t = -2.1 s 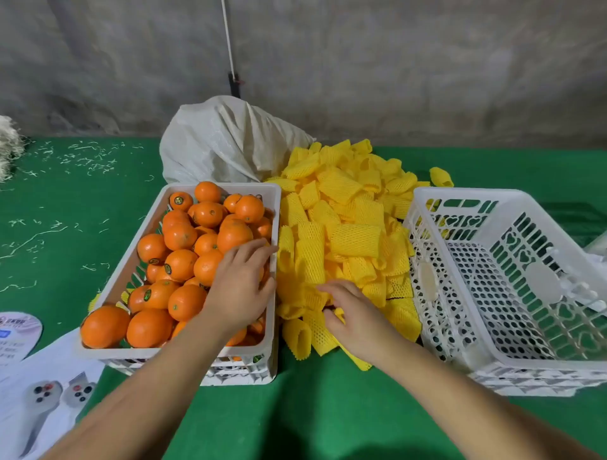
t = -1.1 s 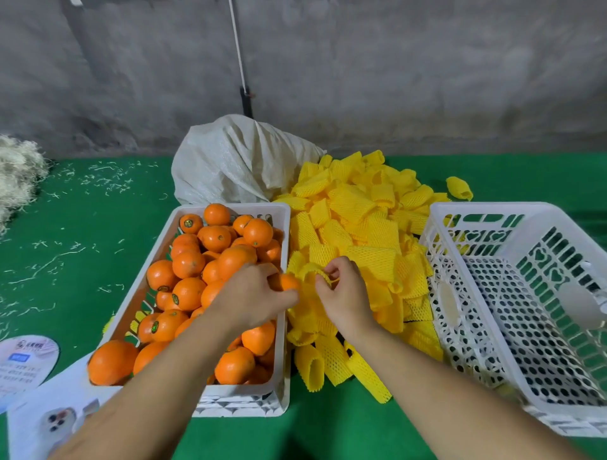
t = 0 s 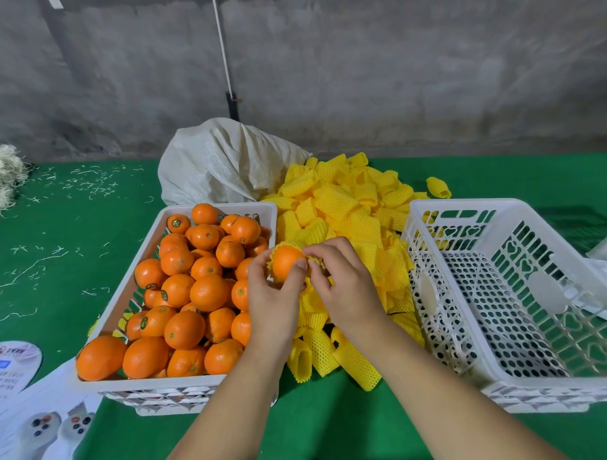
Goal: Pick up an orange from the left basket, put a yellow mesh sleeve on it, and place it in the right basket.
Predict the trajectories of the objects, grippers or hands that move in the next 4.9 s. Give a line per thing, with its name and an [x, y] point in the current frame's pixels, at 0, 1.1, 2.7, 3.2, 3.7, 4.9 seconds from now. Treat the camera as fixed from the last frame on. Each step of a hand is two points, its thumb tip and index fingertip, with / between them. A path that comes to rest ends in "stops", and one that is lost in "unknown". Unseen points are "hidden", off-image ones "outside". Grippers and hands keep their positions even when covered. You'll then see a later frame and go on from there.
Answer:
orange: [287, 263] [280, 261] [445, 242] [465, 273] [488, 309] [488, 309]
yellow mesh sleeve: [292, 258] [284, 254] [451, 238] [486, 307] stops
orange: hidden hidden [249, 282] [255, 288] [296, 294] [302, 286]
yellow mesh sleeve: hidden hidden hidden hidden [320, 260] [306, 259]
left hand: [299, 258]/[276, 246] [300, 260]/[279, 246] [259, 287]/[256, 270] [265, 301]/[254, 269] [302, 299]/[288, 271] [300, 274]/[302, 271]
right hand: [314, 260]/[308, 245] [311, 259]/[309, 257] [415, 247]/[437, 233] [466, 272]/[475, 255] [353, 269]/[342, 262] [316, 265]/[310, 255]

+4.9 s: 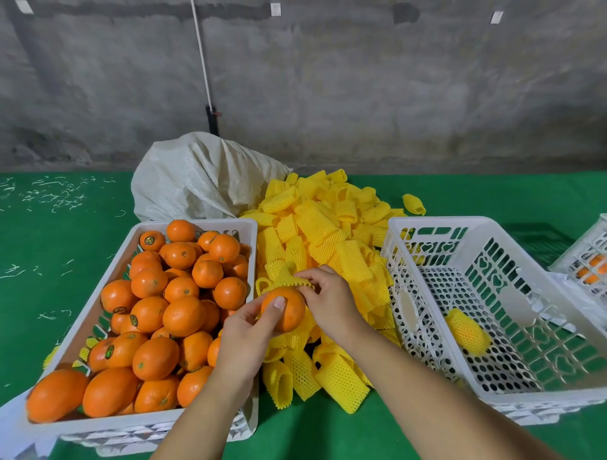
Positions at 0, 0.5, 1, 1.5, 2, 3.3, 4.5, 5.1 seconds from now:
orange: [284, 308] [272, 307] [268, 296] [295, 288] [304, 267] [438, 298] [482, 304] [482, 304]
yellow mesh sleeve: [287, 279] [277, 278] [267, 286] [294, 276] [301, 261] [437, 296] [481, 302] [481, 302]
left hand: [281, 296]/[283, 292] [257, 295]/[254, 283] [238, 299]/[242, 293] [257, 280]/[266, 282] [256, 270]/[261, 257] [244, 343]/[235, 312] [369, 452]/[366, 395] [355, 447]/[347, 414]
right hand: [298, 286]/[292, 275] [298, 316]/[285, 291] [274, 331]/[273, 320] [279, 304]/[309, 259] [292, 286]/[312, 237] [423, 299]/[457, 279] [339, 314]/[359, 284] [376, 459]/[370, 428]

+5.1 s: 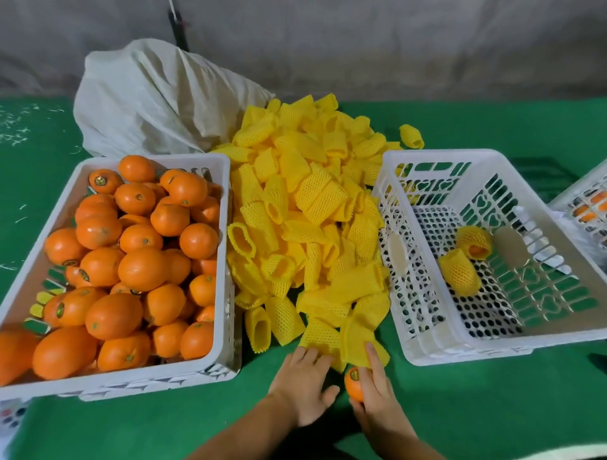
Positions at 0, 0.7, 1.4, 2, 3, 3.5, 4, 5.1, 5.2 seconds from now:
orange with sticker: [356, 383] [310, 333] [290, 298] [300, 302] [291, 269] [305, 266] [325, 259] [464, 242] [469, 251]
yellow mesh sleeve: hidden [352, 294] [327, 287] [322, 269] [294, 252] [299, 251] [317, 249] [471, 240] [476, 246]
left hand: [337, 386]/[331, 355] [327, 338]/[320, 325] [307, 306]/[300, 282] [314, 308]/[318, 280] [284, 267]/[303, 264] [278, 264]/[288, 262] [303, 272]/[293, 291] [215, 293]/[215, 252] [208, 301]/[207, 259]
right hand: [358, 395]/[352, 368] [353, 329]/[343, 315] [337, 281]/[321, 285] [310, 270]/[324, 255] [288, 299]/[285, 278] [293, 288]/[309, 228] [317, 271]/[333, 221] [445, 254]/[487, 222] [434, 252]/[470, 228]

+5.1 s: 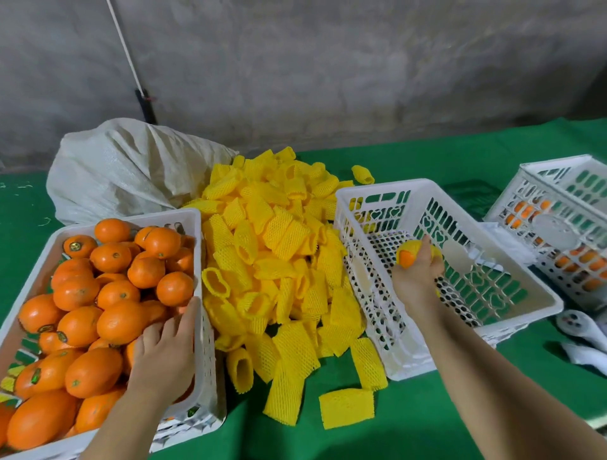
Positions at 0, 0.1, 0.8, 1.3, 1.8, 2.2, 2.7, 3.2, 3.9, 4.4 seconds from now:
orange with sticker: [412, 256] [418, 263] [411, 285] stops
yellow mesh sleeve: [417, 253] [423, 258] [413, 286] stops
orange: hidden hidden hidden [177, 324] [242, 316] [237, 313] [228, 316] [229, 322] [204, 306] [233, 312]
yellow mesh sleeve: hidden hidden hidden hidden hidden [262, 288] [248, 292] [246, 293] [240, 281] [236, 274]
left hand: [193, 334]/[191, 296] [187, 343]/[184, 303] [183, 340]/[185, 312] [192, 344]/[174, 308] [259, 328]/[239, 297] [255, 323]/[236, 290] [244, 324]/[229, 283] [238, 332]/[246, 296] [225, 303]/[204, 280] [231, 301]/[233, 288]
right hand: [396, 269]/[424, 236] [388, 268]/[413, 243] [357, 290]/[364, 245] [356, 289]/[359, 247] [284, 344]/[280, 331] [259, 302]/[261, 275] [248, 297]/[246, 287] [248, 288]/[244, 295] [245, 303]/[238, 282] [241, 301]/[230, 292]

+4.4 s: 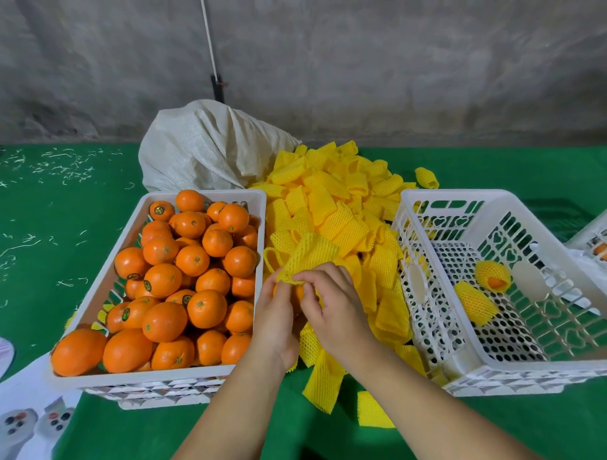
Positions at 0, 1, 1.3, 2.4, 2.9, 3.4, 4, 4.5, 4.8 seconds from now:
orange: [297, 293] [301, 290] [322, 267] [386, 269] [438, 288] [482, 303] stops
yellow mesh sleeve: [306, 258] [297, 264] [320, 258] [386, 264] [438, 284] [481, 302] stops
orange: hidden hidden hidden hidden hidden [259, 270] [305, 301] [295, 298] [298, 302]
yellow mesh sleeve: hidden hidden hidden hidden hidden hidden [337, 300] [315, 286] [316, 279]
left hand: [294, 282]/[296, 270] [287, 279]/[313, 269] [287, 270]/[293, 280] [261, 297]/[255, 271] [234, 314]/[228, 298] [274, 278]/[264, 248] [300, 292]/[306, 274] [278, 279]/[295, 273] [284, 282]/[296, 273]
right hand: [306, 283]/[296, 274] [298, 309]/[307, 263] [312, 275]/[332, 246] [385, 243]/[387, 229] [449, 269]/[480, 251] [361, 291]/[359, 278] [342, 306]/[333, 281] [318, 284]/[308, 273] [316, 277]/[314, 276]

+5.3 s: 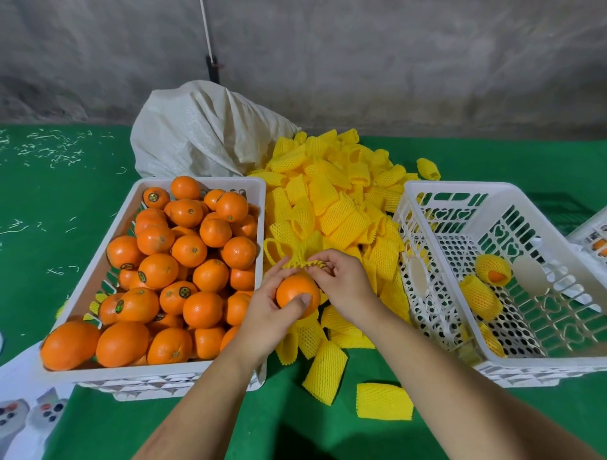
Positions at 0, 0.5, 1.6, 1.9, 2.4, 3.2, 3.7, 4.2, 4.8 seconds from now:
orange: [298, 294] [281, 280] [304, 272] [329, 263] [451, 246] [444, 245] [357, 271] [345, 257] [477, 260]
yellow mesh sleeve: [303, 261] [290, 259] [304, 264] [331, 256] [457, 235] [436, 235] [355, 265] [343, 255] [478, 259]
left hand: [309, 294]/[305, 266] [287, 286]/[269, 265] [290, 267]/[305, 258] [308, 269]/[298, 246] [253, 294]/[229, 258] [333, 287]/[323, 257] [322, 267]/[326, 253] [345, 263]/[346, 251] [247, 297]/[230, 266]
right hand: [309, 266]/[307, 261] [309, 292]/[303, 280] [303, 277]/[322, 233] [332, 253]/[336, 238] [475, 218]/[441, 230] [416, 252]/[457, 221] [346, 277]/[364, 238] [332, 286]/[364, 230] [455, 266]/[502, 256]

